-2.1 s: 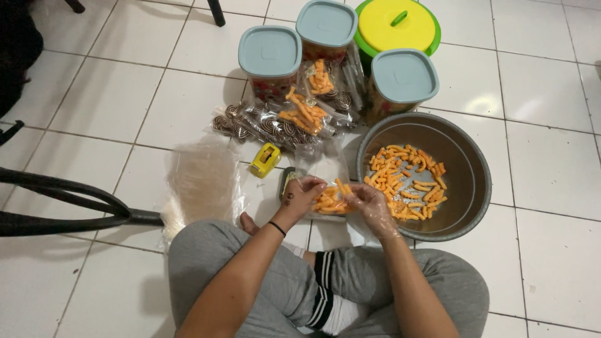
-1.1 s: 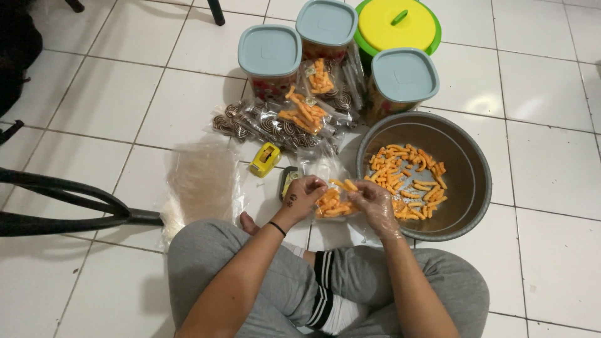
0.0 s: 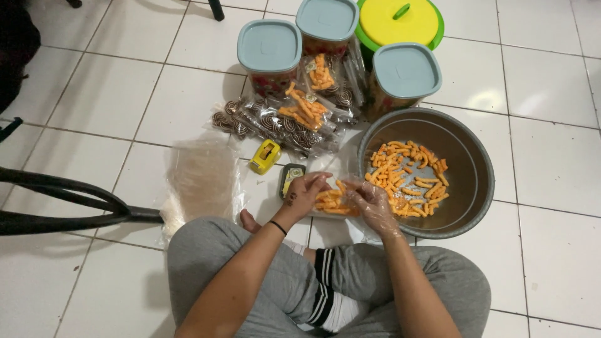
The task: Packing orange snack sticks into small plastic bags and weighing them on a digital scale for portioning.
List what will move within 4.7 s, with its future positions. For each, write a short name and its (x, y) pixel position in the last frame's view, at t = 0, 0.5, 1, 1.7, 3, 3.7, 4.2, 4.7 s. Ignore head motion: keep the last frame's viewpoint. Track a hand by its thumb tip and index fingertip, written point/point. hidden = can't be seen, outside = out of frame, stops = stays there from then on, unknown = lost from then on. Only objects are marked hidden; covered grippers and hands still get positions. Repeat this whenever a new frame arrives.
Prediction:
clear plastic bag of orange snack sticks: (333, 195) (331, 199) (327, 196) (330, 196) (326, 183) (331, 188) (326, 180) (326, 180)
gray basin of orange snack sticks: (426, 174) (426, 174) (426, 174) (426, 174) (426, 174) (440, 173) stops
left hand: (324, 178)/(330, 177) (335, 190)/(333, 184) (327, 187)/(324, 182) (330, 187)/(325, 180) (313, 167)/(321, 176) (313, 176)/(320, 178) (304, 156)/(286, 150) (297, 174)/(296, 172)
right hand: (346, 193)/(344, 182) (339, 201)/(337, 186) (342, 210)/(341, 182) (344, 194)/(348, 179) (349, 184)/(350, 182) (348, 185)/(353, 172) (338, 201)/(359, 178) (344, 201)/(356, 179)

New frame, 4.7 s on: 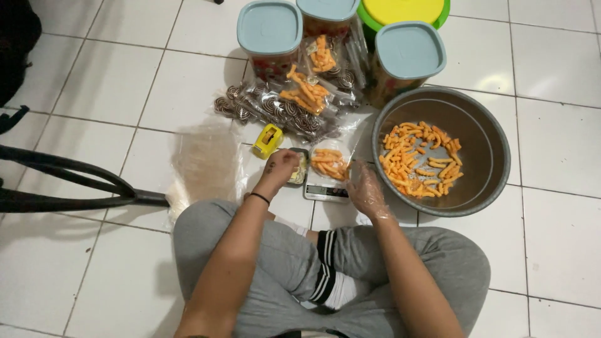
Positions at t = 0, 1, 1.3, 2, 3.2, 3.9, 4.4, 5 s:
clear plastic bag of orange snack sticks: (331, 160) (326, 161) (332, 177) (414, 167) (410, 163) (409, 164) (403, 162) (332, 171)
left hand: (300, 157)/(299, 155) (321, 160)/(305, 146) (333, 167)/(311, 142) (404, 172)/(404, 160) (403, 160)/(396, 153) (398, 152)/(397, 160) (396, 156)/(395, 159) (325, 160)/(321, 158)
right hand: (347, 184)/(359, 162) (334, 164)/(336, 152) (346, 177)/(343, 170) (417, 178)/(424, 168) (430, 174)/(422, 181) (427, 175)/(425, 181) (422, 173)/(425, 173) (361, 188)/(367, 172)

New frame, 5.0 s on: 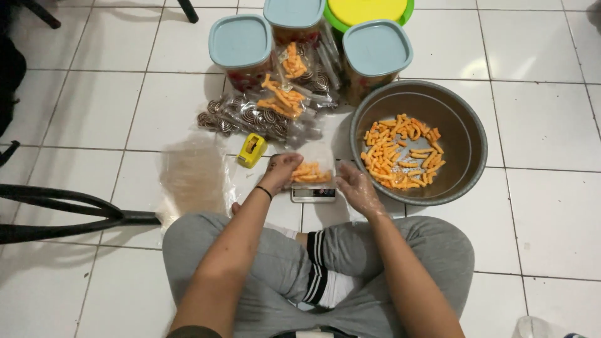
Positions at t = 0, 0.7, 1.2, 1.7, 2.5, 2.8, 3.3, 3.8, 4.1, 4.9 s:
clear plastic bag of orange snack sticks: (312, 168) (312, 164) (312, 164) (313, 166) (302, 165) (302, 183) (308, 187) (306, 190) (306, 187) (312, 174)
left hand: (304, 158)/(300, 156) (289, 162)/(286, 160) (294, 169)/(291, 167) (294, 170)/(290, 166) (277, 140)/(294, 166) (289, 157)/(296, 168) (317, 180)/(307, 190) (316, 170)/(307, 194) (311, 168)/(304, 189) (303, 176)/(289, 187)
right hand: (337, 181)/(342, 165) (335, 188)/(335, 173) (331, 188)/(336, 170) (331, 163)/(347, 156) (314, 178)/(319, 178) (314, 193)/(317, 194) (305, 196)/(308, 185) (301, 194)/(306, 191) (313, 182)/(317, 182) (322, 186)/(323, 171)

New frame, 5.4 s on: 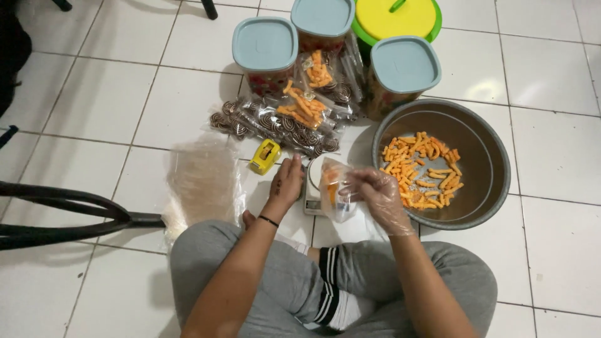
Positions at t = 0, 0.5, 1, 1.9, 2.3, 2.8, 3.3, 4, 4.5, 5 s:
clear plastic bag of orange snack sticks: (336, 190) (294, 161) (266, 142) (270, 145) (289, 154) (304, 168) (302, 170) (300, 168) (305, 171) (345, 204)
small square label with round logo: hidden hidden hidden hidden (351, 133) (299, 173) hidden hidden (297, 178) (343, 216)
left hand: (295, 155)/(300, 171) (257, 136)/(273, 143) (216, 127)/(237, 133) (222, 129)/(242, 135) (244, 135)/(262, 141) (278, 143)/(292, 156) (286, 143)/(292, 157) (295, 145)/(290, 161) (277, 148)/(295, 162) (336, 188)/(340, 192)
right hand: (357, 185)/(349, 172) (342, 144)/(340, 139) (280, 186)/(280, 172) (298, 172)/(304, 162) (356, 138)/(366, 141) (299, 174)/(310, 177) (295, 176)/(301, 178) (326, 177)/(313, 166) (331, 181)/(328, 175) (373, 181)/(373, 183)

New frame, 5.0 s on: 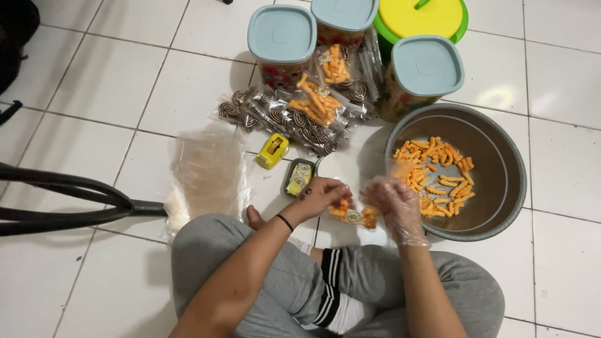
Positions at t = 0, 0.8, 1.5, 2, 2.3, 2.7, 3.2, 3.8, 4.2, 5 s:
clear plastic bag of orange snack sticks: (355, 205) (350, 205) (343, 206) (342, 194) (344, 200) (339, 215) (347, 217) (340, 198) (340, 194) (336, 203)
small square label with round logo: (353, 216) (353, 216) (342, 217) (342, 203) (343, 210) (339, 223) hidden hidden hidden hidden
left hand: (348, 188)/(351, 192) (344, 204)/(347, 198) (325, 168)/(332, 176) (330, 185)/(333, 183) (331, 192)/(334, 187) (329, 195)/(333, 192) (332, 187)/(343, 181) (332, 180)/(331, 176) (332, 181)/(335, 170) (332, 192)/(336, 191)
right hand: (386, 183)/(385, 185) (380, 177)/(375, 178) (368, 181)/(364, 184) (362, 196)/(362, 193) (362, 199)/(362, 198) (364, 203)/(364, 199) (375, 200)/(373, 192) (370, 197)/(365, 189) (364, 193)/(364, 179) (352, 211)/(355, 195)

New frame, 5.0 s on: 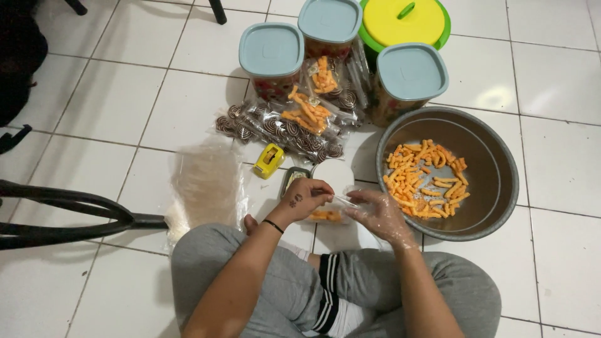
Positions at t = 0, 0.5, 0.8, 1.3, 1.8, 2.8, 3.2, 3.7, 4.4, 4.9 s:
clear plastic bag of orange snack sticks: (332, 207) (337, 201) (337, 210) (338, 195) (334, 194) (335, 207) (334, 203) (333, 199) stops
left hand: (327, 197)/(332, 196) (323, 192)/(327, 182) (333, 202)/(334, 203) (318, 183)/(325, 179) (317, 186)/(323, 179) (323, 192)/(329, 191) (318, 184)/(327, 180) (316, 187)/(325, 181) (319, 178)/(323, 173) (323, 183)/(325, 176)
right hand: (347, 214)/(350, 198) (359, 203)/(356, 200) (351, 210)/(345, 204) (364, 193)/(361, 187) (364, 199)/(363, 191) (357, 199)/(355, 195) (366, 195)/(363, 186) (362, 197)/(363, 188) (364, 190)/(360, 184) (361, 192)/(361, 183)

